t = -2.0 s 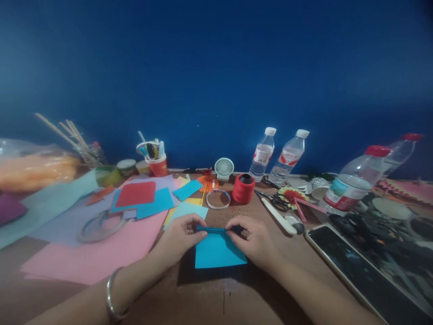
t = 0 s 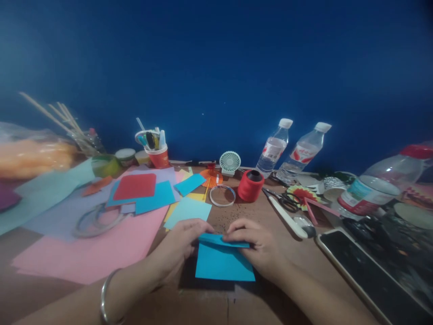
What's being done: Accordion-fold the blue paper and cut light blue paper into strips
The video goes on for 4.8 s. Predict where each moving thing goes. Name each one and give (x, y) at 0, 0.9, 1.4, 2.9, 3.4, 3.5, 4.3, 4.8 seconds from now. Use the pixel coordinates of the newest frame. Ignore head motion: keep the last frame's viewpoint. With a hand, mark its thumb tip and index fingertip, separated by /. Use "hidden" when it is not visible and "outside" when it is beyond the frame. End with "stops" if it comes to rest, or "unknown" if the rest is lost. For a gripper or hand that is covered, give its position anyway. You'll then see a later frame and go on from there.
bright blue pleated paper square: (223, 258) (224, 268) (225, 267) (226, 267) (229, 272) (228, 272) stops
left hand: (210, 224)/(213, 235) (215, 238)/(214, 244) (215, 243)/(214, 243) (209, 248)/(215, 256) (199, 267)/(223, 257) (198, 269)/(223, 257) (206, 251)/(208, 259) (208, 251)/(209, 263)
right hand: (237, 242)/(222, 241) (227, 244)/(224, 247) (231, 250)/(228, 244) (239, 248)/(237, 249) (228, 247)/(223, 252) (228, 247)/(229, 255) (241, 245)/(235, 248) (245, 249)/(239, 252)

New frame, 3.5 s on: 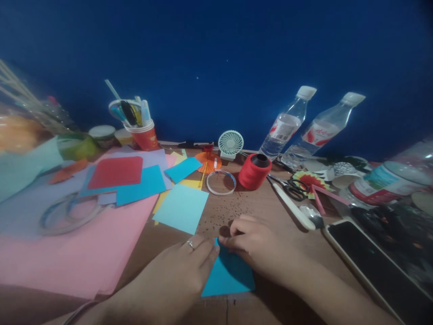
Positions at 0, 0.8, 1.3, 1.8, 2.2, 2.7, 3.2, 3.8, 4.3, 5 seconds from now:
bright blue pleated paper square: (226, 269) (223, 266) (223, 268) (223, 271) (223, 271) (224, 273) (225, 269) (225, 267) (223, 255) (203, 266)
left hand: (191, 267)/(220, 251) (200, 247)/(204, 253) (203, 248)/(204, 260) (188, 259)/(198, 266) (188, 259)/(199, 262) (191, 263)/(213, 254) (196, 261)/(206, 259) (201, 245)/(205, 254) (207, 228)/(207, 233) (209, 234)/(216, 227)
right hand: (226, 242)/(227, 248) (240, 239)/(234, 242) (246, 244)/(239, 248) (243, 250)/(242, 259) (244, 254)/(247, 263) (243, 254)/(246, 262) (238, 245)/(236, 248) (246, 246)/(243, 248) (246, 238)/(240, 239) (236, 257)/(228, 262)

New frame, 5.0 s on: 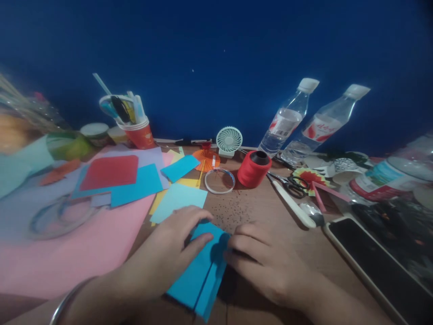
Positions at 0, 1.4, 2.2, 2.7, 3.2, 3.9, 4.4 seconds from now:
bright blue pleated paper square: (202, 269) (229, 237) (229, 244) (231, 246) (230, 244) (229, 242) (230, 240)
left hand: (207, 235)/(214, 228) (199, 279)/(219, 265) (210, 276)/(222, 266) unknown
right hand: (235, 260)/(227, 264) (236, 261)/(234, 267) (230, 260)/(238, 275) (232, 260)/(242, 279) (229, 260)/(235, 274) (231, 255)/(238, 271) (230, 255)/(238, 263)

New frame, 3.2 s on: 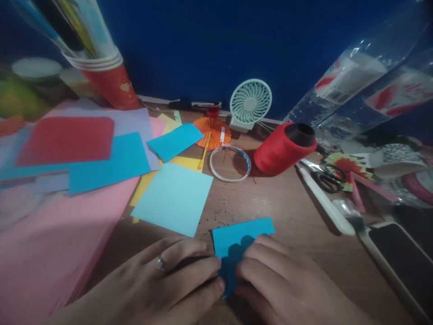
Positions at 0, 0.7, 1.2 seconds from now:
left hand: (204, 291)/(229, 283) (208, 299)/(233, 281) (199, 288)/(229, 284)
right hand: (240, 275)/(245, 288) (242, 267)/(249, 286) (239, 261)/(250, 276)

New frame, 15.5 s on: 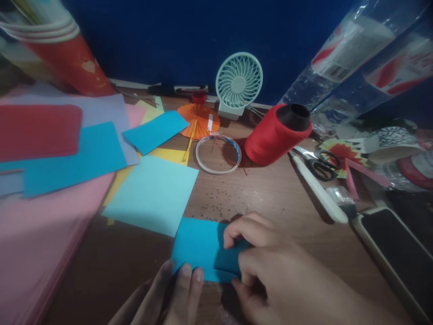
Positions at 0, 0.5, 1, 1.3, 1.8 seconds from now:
right hand: (243, 276)/(256, 294) (243, 278)/(253, 292) (251, 275)/(263, 284) (257, 264)/(258, 265) (242, 265)/(246, 252)

